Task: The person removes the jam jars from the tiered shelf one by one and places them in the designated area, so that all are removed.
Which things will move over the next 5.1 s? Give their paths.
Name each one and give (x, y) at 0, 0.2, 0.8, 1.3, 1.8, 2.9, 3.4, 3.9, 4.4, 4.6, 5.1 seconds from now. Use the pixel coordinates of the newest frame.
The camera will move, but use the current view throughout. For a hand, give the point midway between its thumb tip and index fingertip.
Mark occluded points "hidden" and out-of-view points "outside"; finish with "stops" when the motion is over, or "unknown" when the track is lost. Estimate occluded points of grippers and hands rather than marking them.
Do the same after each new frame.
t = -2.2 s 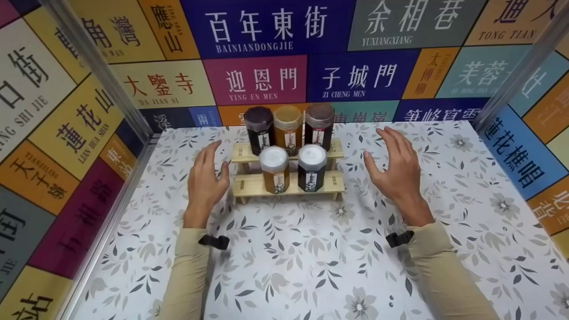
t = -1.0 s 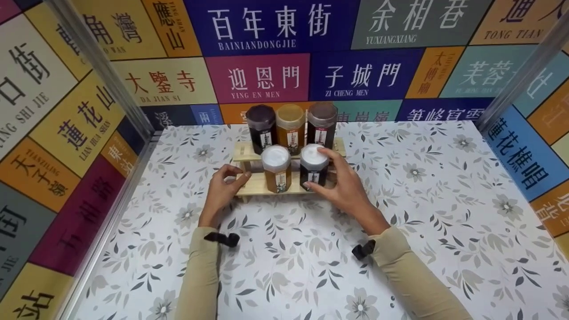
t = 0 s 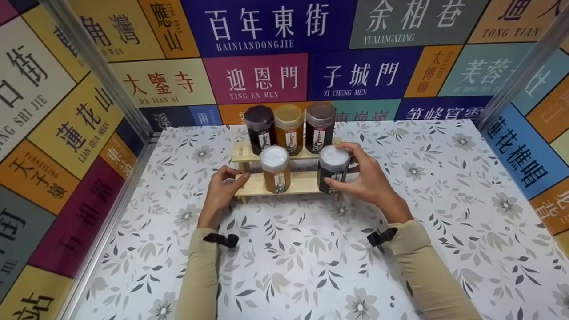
small dark jam jar with white lid: (333, 170) (345, 166) (363, 160) (359, 153) (358, 147) stops
small amber jam jar with white lid: (276, 169) (276, 169) (276, 169) (276, 169) (276, 169) (276, 169) (279, 170) (299, 176) (346, 171) (361, 166) (384, 164)
right hand: (338, 160) (350, 154) (369, 147) (364, 143) (362, 137) (286, 166) (284, 167) (305, 172) (353, 163) (370, 158) (392, 155)

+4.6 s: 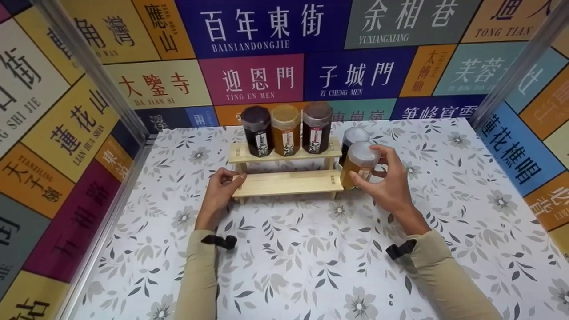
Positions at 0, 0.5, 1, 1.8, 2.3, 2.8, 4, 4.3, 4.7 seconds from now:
small amber jam jar with white lid: (358, 165) (381, 163) (382, 151) stops
reddish-brown jam jar: (316, 127) (316, 127) (316, 127) (316, 127) (316, 127) (316, 127) (330, 144) (350, 146) (374, 152)
right hand: (367, 157) (388, 154) (387, 147) (386, 146) (390, 127) (338, 124) (334, 138) (353, 140) (380, 143)

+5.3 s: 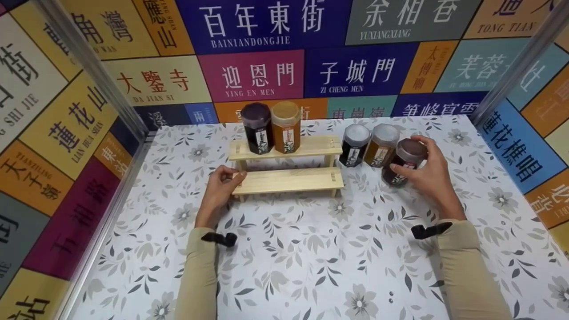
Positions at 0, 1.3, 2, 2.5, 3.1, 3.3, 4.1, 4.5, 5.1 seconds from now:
reddish-brown jam jar: (404, 162) (410, 147) stops
large amber jam jar: (286, 127) (286, 127) (286, 127) (286, 127) (287, 127) (290, 130) (327, 147) (358, 144) (366, 165)
right hand: (406, 147) (414, 135) (367, 123) (307, 123) (291, 122) (294, 125) (335, 139) (368, 136) (373, 155)

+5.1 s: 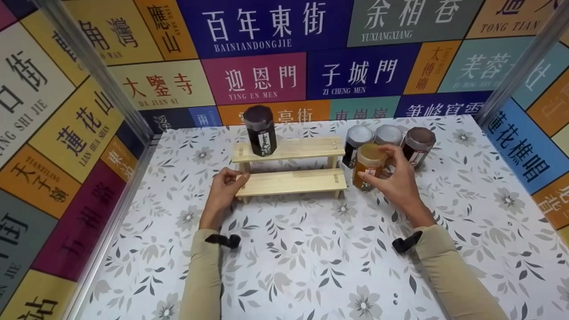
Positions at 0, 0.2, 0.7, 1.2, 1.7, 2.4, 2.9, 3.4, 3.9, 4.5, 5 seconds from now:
dark purple jam jar: (260, 131) (260, 131) (260, 131) (260, 131) (260, 131) (260, 130) (263, 131) (276, 140) (333, 137) (403, 134) (411, 149)
right hand: (376, 156) (378, 157) (379, 156) (381, 149) (334, 142) (270, 124) (267, 126) (281, 132) (342, 129) (417, 123) (422, 138)

